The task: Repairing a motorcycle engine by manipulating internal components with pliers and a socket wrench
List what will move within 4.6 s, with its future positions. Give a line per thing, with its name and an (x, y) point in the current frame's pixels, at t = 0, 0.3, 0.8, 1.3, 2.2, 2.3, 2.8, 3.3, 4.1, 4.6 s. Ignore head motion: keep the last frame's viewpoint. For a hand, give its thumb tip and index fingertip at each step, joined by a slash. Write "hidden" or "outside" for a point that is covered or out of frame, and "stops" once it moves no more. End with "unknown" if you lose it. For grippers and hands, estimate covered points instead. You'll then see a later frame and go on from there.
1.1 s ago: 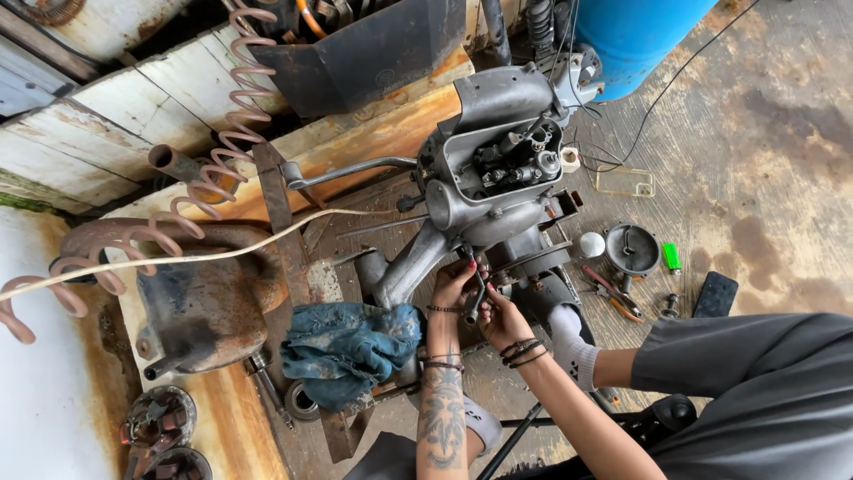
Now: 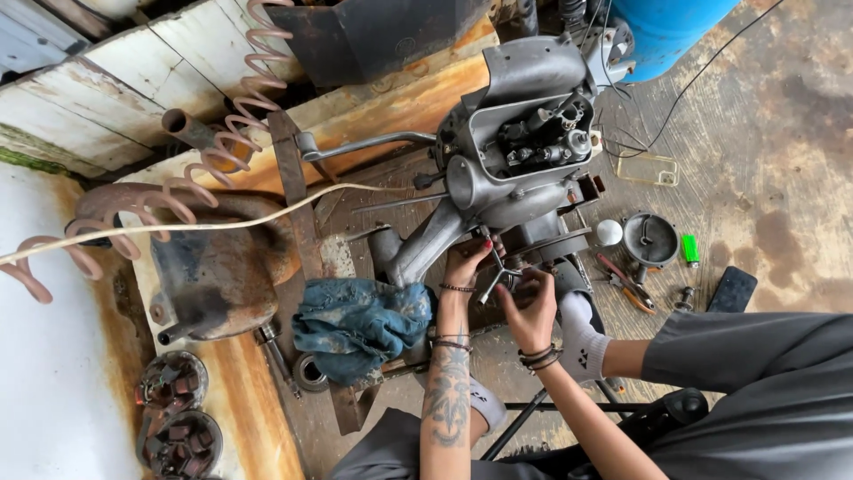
right hand: (498, 284)/(528, 271) (484, 290)/(499, 276) (520, 262)/(501, 273) (485, 299)/(493, 270) (501, 289)/(519, 287) (482, 301)/(512, 268) (496, 275)/(501, 275) (510, 271)/(498, 283) (516, 273)/(503, 286) (511, 265)/(499, 284)

